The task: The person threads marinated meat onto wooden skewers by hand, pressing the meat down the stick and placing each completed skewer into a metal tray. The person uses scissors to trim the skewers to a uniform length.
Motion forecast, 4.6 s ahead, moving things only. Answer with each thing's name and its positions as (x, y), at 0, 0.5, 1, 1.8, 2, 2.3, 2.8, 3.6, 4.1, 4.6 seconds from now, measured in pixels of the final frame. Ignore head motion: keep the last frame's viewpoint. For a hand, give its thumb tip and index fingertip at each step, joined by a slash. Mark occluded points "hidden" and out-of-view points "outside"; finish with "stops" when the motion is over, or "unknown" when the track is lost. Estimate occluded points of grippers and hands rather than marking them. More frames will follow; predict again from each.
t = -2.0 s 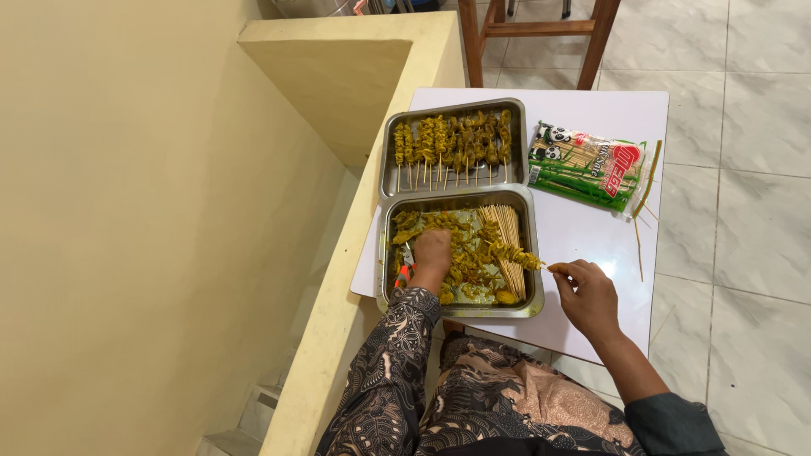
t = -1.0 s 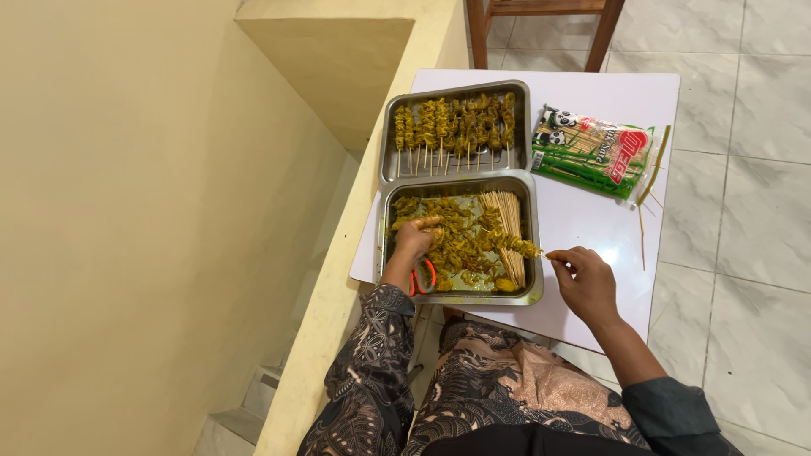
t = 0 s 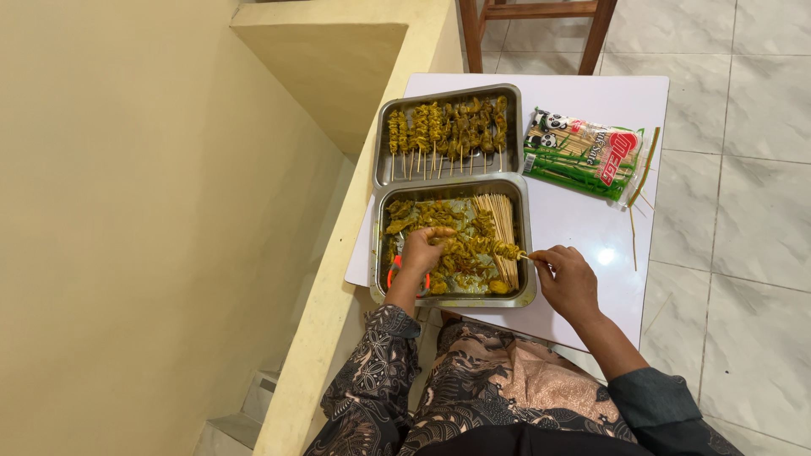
strip of marinated meat: (444, 239) (447, 232) (448, 234) (449, 236) (448, 236) (451, 237) (454, 237) (453, 238) (458, 245) (462, 241)
left hand: (449, 246)/(450, 237) (456, 239)/(455, 223) (453, 242)/(455, 228) (454, 240)/(450, 223) (455, 242)/(449, 224) (455, 241)/(448, 226) (456, 238)/(455, 226) (454, 242)/(452, 229) (461, 249)/(461, 232) (458, 240)/(467, 220)

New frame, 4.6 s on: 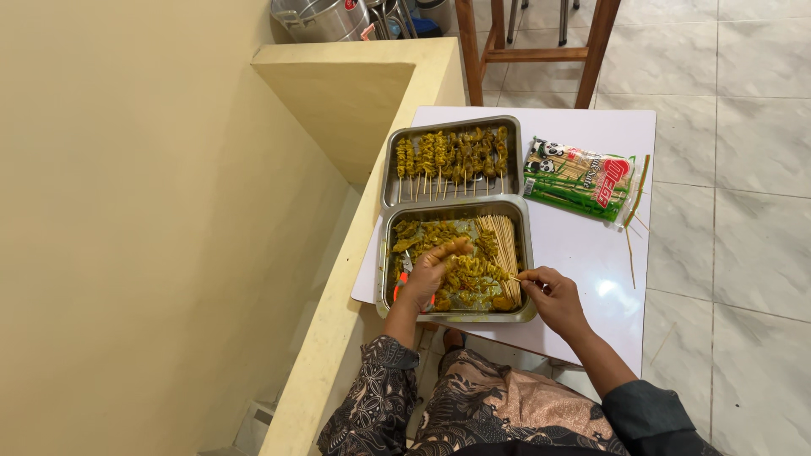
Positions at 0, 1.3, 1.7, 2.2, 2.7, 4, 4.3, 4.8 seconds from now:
wooden skewer loaded with yellow meat: (490, 270) (487, 266) (488, 266) (488, 269) (488, 268) (483, 244) (474, 236) (471, 240)
strip of marinated meat: (460, 260) (449, 255) (450, 255) (455, 260) (455, 258) (448, 235) hidden hidden
left hand: (456, 259)/(465, 239) (447, 262)/(449, 241) (453, 266)/(455, 243) (448, 261)/(456, 249) (446, 258)/(453, 248) (449, 234)/(446, 214) (457, 239)/(457, 229) (471, 246)/(472, 242)
right hand: (525, 284)/(520, 279) (526, 279)/(523, 274) (529, 278)/(523, 275) (529, 280)/(526, 274) (526, 280)/(520, 276) (521, 261)/(518, 257) (509, 262)/(505, 254) (499, 271)/(495, 261)

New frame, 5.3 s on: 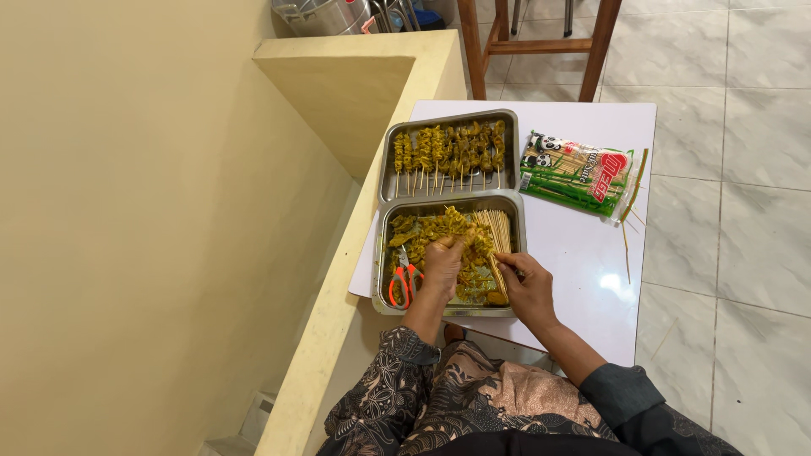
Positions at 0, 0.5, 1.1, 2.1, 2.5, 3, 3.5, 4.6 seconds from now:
wooden skewer loaded with yellow meat: (471, 233) (470, 235) (481, 227) (516, 237) (491, 245) (479, 252) stops
left hand: (468, 233)/(472, 234) (455, 223)/(453, 216) (446, 226)/(438, 212) (445, 238)/(441, 235) (436, 231)/(437, 222) (442, 237)/(438, 226) (438, 240)/(436, 219) (433, 240)/(430, 218)
right hand: (500, 264)/(495, 254) (499, 267)/(494, 257) (512, 260)/(509, 252) (543, 272)/(541, 264) (522, 269)/(517, 261) stops

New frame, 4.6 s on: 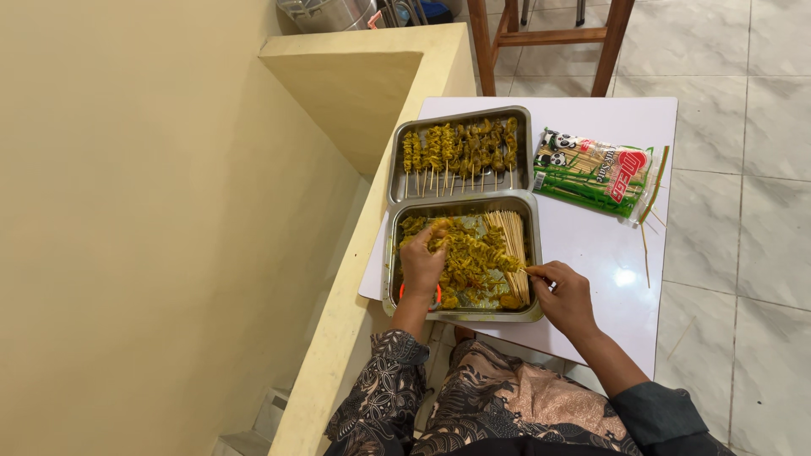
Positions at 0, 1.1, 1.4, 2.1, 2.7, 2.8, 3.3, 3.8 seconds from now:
left hand: (446, 244)/(443, 221) (450, 250)/(448, 226) (452, 256)/(452, 228) (452, 252)/(454, 233) (451, 251)/(456, 241) stops

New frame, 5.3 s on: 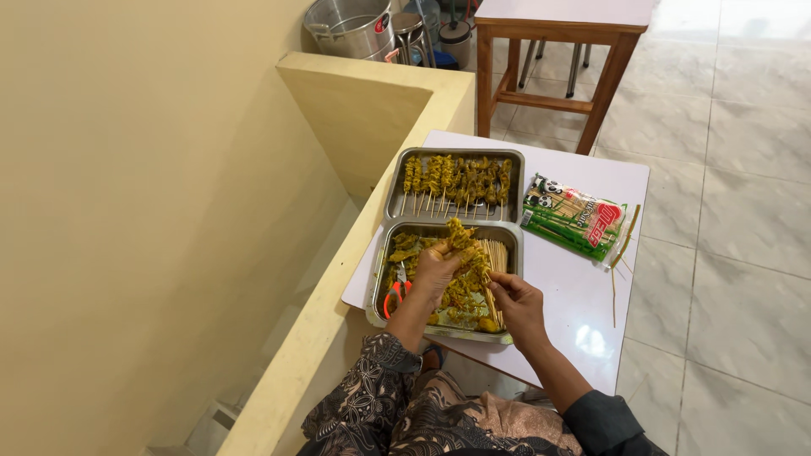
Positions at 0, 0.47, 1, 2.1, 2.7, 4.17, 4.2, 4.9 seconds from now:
wooden skewer loaded with yellow meat: (471, 251) (473, 249) (476, 248) (461, 264) (442, 207) (436, 179) stops
left hand: (468, 251)/(469, 244) (466, 237)/(470, 234) (484, 252)/(481, 243) (438, 235)/(445, 234) (418, 282)/(425, 275) (421, 262)/(419, 248) (421, 262)/(418, 248) (422, 259)/(425, 244)
right hand: (491, 284)/(488, 275) (493, 281)/(490, 270) (497, 281)/(494, 271) (485, 300)/(481, 299) (443, 238)/(444, 241) (502, 294)/(508, 297) stops

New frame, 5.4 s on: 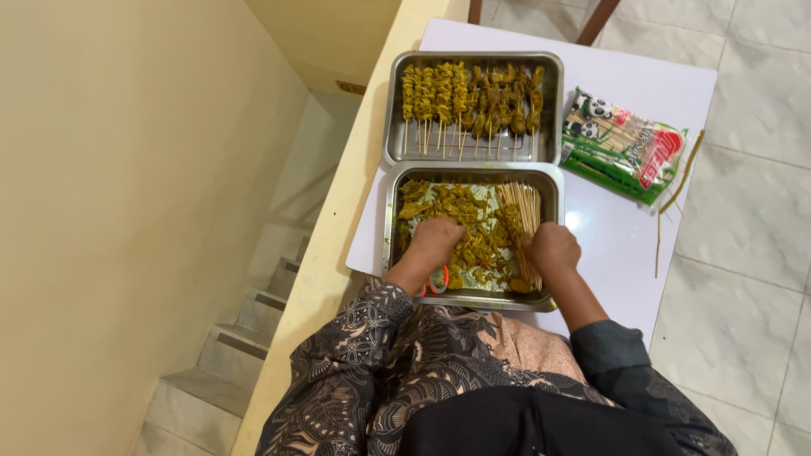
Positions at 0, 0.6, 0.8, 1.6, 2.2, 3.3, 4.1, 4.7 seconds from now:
orange-handled scissors: (435, 276) (435, 276) (435, 276) (435, 276) (435, 276) (435, 276) (433, 264) (504, 289)
bare wooden skewer: hidden (552, 238) (550, 237) (539, 260) (538, 264) hidden hidden hidden
chunk of marinated meat: hidden hidden hidden (432, 218) (458, 227) (415, 210) (420, 208) (439, 214)
left hand: (445, 246)/(457, 237) (452, 262)/(454, 254) (452, 254)/(449, 251) (430, 226)/(430, 207) (454, 230)/(458, 224) (412, 211)/(415, 197) (430, 224)/(430, 211) (449, 229)/(447, 196)
right hand: (523, 239)/(539, 246) (553, 256)/(545, 250) (552, 255)/(543, 250) (537, 270)/(534, 264) (543, 272)/(533, 265) (523, 269)/(509, 253) (446, 283)/(449, 265) (500, 310)/(501, 300)

